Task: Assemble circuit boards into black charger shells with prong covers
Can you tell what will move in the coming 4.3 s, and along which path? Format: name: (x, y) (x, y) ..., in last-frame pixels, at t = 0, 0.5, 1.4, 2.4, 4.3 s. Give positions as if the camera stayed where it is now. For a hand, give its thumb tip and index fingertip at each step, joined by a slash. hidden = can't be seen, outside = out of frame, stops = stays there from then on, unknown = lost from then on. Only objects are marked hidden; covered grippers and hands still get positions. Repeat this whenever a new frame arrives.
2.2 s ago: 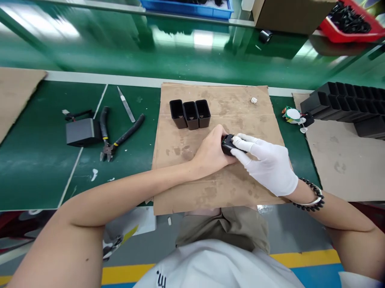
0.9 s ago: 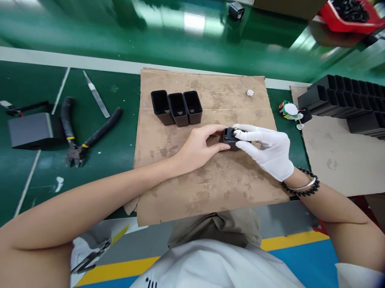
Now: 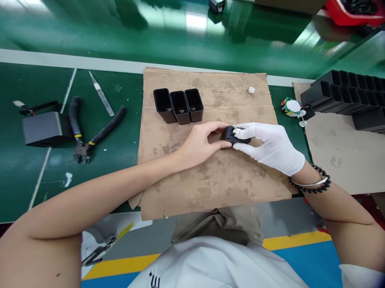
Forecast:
left hand: (233, 145)/(234, 131) (227, 135)/(235, 122) (228, 139)/(236, 110) (228, 142)/(238, 107) unknown
right hand: (235, 146)/(231, 141) (234, 140)/(230, 136) (250, 125)/(249, 122) (248, 115)/(235, 114) unknown

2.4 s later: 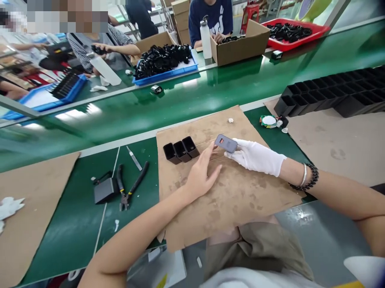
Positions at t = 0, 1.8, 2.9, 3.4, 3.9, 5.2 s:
assembled black charger: (226, 144) (101, 102) stops

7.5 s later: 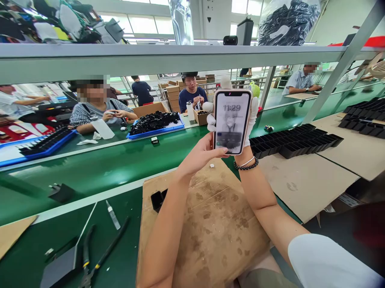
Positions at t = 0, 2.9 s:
left hand: (233, 148)/(229, 137) (216, 133)/(225, 130)

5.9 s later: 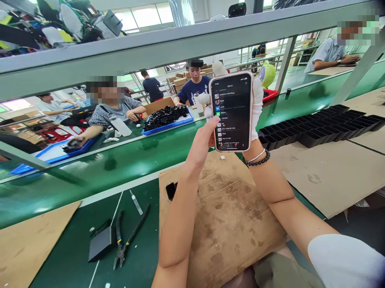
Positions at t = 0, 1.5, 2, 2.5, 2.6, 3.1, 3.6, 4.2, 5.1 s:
smartphone in pink case: (232, 112) (225, 114) (150, 76) (111, 8) (104, 11) (98, 21) (98, 21) hidden hidden
circuit board with prong cover: hidden hidden hidden hidden (121, 176) (121, 176) (140, 167) (218, 172) (230, 166)
black charger shell: hidden hidden hidden (177, 193) (177, 193) (177, 193) (177, 193) (177, 193) (192, 188)
left hand: (219, 115)/(228, 117) (214, 117)/(228, 117) (164, 99)/(185, 91) (49, 141)/(43, 128) (9, 156)/(1, 146) outside unknown

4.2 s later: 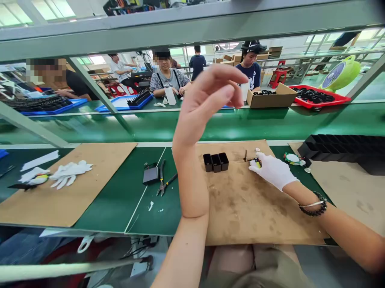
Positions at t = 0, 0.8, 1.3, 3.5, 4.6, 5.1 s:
circuit board with prong cover: (253, 161) (272, 159) (272, 158) (263, 179) (253, 186) (252, 177)
black charger shell: (215, 162) (227, 164) (245, 185) (256, 179) (259, 188) (252, 180)
left hand: (238, 89)/(245, 88) (233, 172)/(231, 157) (250, 203)/(250, 176) (261, 192)/(266, 169) (265, 217)/(267, 186) (259, 189)/(250, 176)
right hand: (253, 165)/(255, 156) (264, 164)/(261, 162) (277, 153)/(269, 152) (264, 189)/(259, 190) (269, 179)/(266, 170) (259, 176)/(257, 172)

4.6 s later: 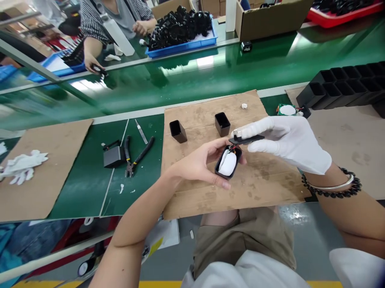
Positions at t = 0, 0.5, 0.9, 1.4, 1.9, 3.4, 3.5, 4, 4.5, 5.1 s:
circuit board with prong cover: (232, 154) (230, 144) (228, 143) (227, 143) (224, 148) stops
black charger shell: (227, 162) (227, 149) (225, 147) (225, 147) (223, 153) stops
left hand: (233, 199)/(243, 155) (237, 158)/(227, 142) (242, 158)/(224, 144) (238, 160)/(221, 145) (213, 145)/(218, 141) (221, 157)/(216, 146) (219, 155)/(216, 146) (220, 157)/(215, 149) (213, 143)/(213, 135) (221, 151)/(220, 145)
right hand: (242, 148)/(239, 136) (235, 143)/(233, 138) (231, 147)/(225, 145) (229, 152)/(222, 148) (229, 151)/(221, 150) (224, 152)/(217, 148) (225, 151)/(216, 148) (221, 154)/(214, 151) (223, 157)/(217, 156) (224, 156)/(218, 154)

